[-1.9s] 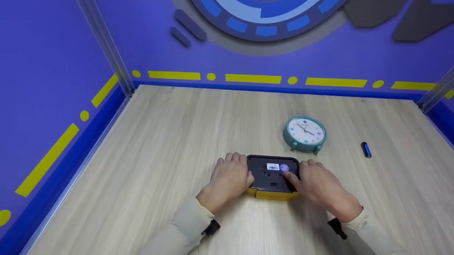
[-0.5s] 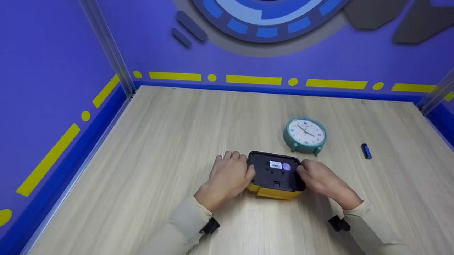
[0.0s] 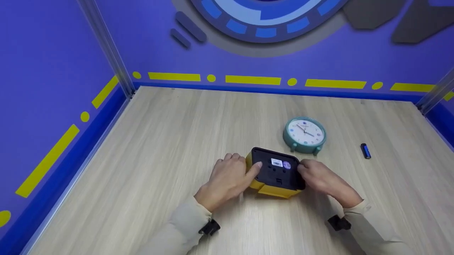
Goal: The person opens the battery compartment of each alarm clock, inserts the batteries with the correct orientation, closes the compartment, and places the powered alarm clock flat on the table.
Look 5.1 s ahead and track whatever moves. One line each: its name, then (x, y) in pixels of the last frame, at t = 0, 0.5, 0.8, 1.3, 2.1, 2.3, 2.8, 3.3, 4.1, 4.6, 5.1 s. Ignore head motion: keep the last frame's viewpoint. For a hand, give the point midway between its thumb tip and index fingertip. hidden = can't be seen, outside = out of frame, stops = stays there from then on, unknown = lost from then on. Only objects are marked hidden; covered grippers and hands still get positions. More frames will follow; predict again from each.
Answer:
yellow rectangular alarm clock: (275, 173) (275, 171) (274, 170) (274, 168) (276, 167) (277, 167) (277, 167) (278, 168) (283, 169) (284, 168) (287, 168)
left hand: (253, 169) (256, 167) (256, 163) (258, 157) (262, 154) (265, 155) (269, 157) (269, 156) (271, 169) (271, 174) (269, 180)
right hand: (301, 171) (299, 170) (294, 172) (290, 173) (287, 169) (287, 167) (286, 163) (288, 157) (299, 153) (305, 152) (308, 157)

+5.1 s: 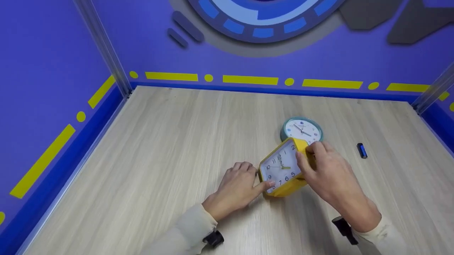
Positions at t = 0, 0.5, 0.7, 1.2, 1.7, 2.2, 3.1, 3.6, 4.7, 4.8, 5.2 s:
yellow rectangular alarm clock: (284, 168) (285, 170) (284, 172) (279, 175) (274, 177) (267, 178) (263, 178) (262, 178) (244, 157) (243, 155) (237, 149)
left hand: (266, 179) (266, 182) (265, 181) (260, 180) (254, 179) (249, 177) (239, 177) (238, 177) (223, 155) (221, 155) (215, 150)
right hand: (305, 157) (312, 163) (312, 164) (308, 169) (303, 176) (296, 182) (294, 187) (293, 186) (271, 163) (270, 162) (263, 155)

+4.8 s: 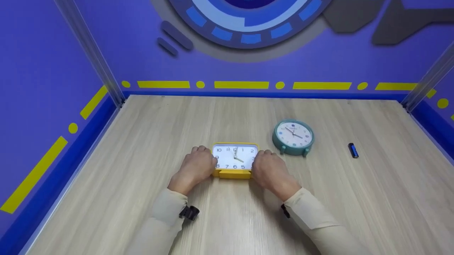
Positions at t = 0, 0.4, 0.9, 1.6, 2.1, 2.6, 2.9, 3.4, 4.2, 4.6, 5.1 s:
yellow rectangular alarm clock: (235, 160) (229, 154) (225, 148) (220, 142) (217, 137) stops
left hand: (214, 161) (208, 156) (205, 150) (201, 142) (198, 139) (196, 140) (196, 140) (204, 129) (233, 134) (243, 137) (254, 138)
right hand: (262, 165) (256, 159) (249, 152) (244, 145) (240, 141) (242, 140) (243, 141) (247, 137) (261, 134) (267, 133) (276, 133)

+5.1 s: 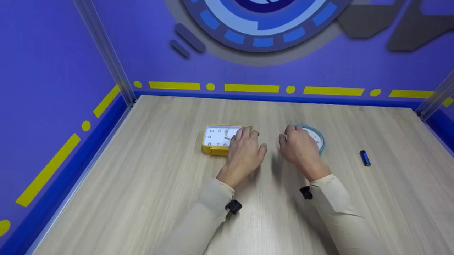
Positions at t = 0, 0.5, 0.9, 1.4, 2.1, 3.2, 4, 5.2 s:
teal round alarm clock: (306, 141) (306, 141) (306, 141) (304, 142) (302, 142) (294, 145) (291, 152) (279, 168)
left hand: (263, 141) (275, 143) (287, 145) (291, 151) (289, 153) (281, 158) (278, 164) (266, 185)
right hand: (286, 138) (302, 138) (315, 143) (319, 155) (318, 161) (312, 164) (308, 173) (301, 191)

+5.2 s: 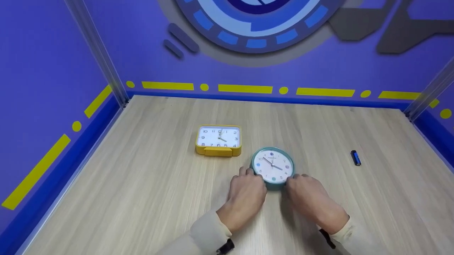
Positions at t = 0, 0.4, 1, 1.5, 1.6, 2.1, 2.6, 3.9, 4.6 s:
teal round alarm clock: (272, 168) (270, 171) (270, 171) (269, 174) (269, 174) (270, 177) (270, 177) (272, 175) (273, 172)
left hand: (260, 185) (256, 190) (258, 191) (258, 194) (258, 194) (257, 194) (249, 176) (249, 177) (259, 165)
right hand: (293, 191) (291, 194) (290, 195) (289, 198) (289, 198) (290, 198) (292, 178) (291, 177) (293, 173)

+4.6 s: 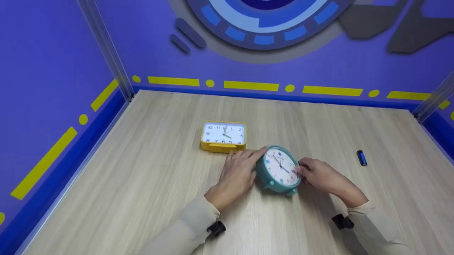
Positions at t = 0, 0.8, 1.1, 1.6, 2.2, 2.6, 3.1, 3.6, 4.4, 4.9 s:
right hand: (298, 172) (294, 185) (292, 184) (294, 180) (297, 170) (299, 165) (301, 162) (301, 162) (299, 166) (296, 173)

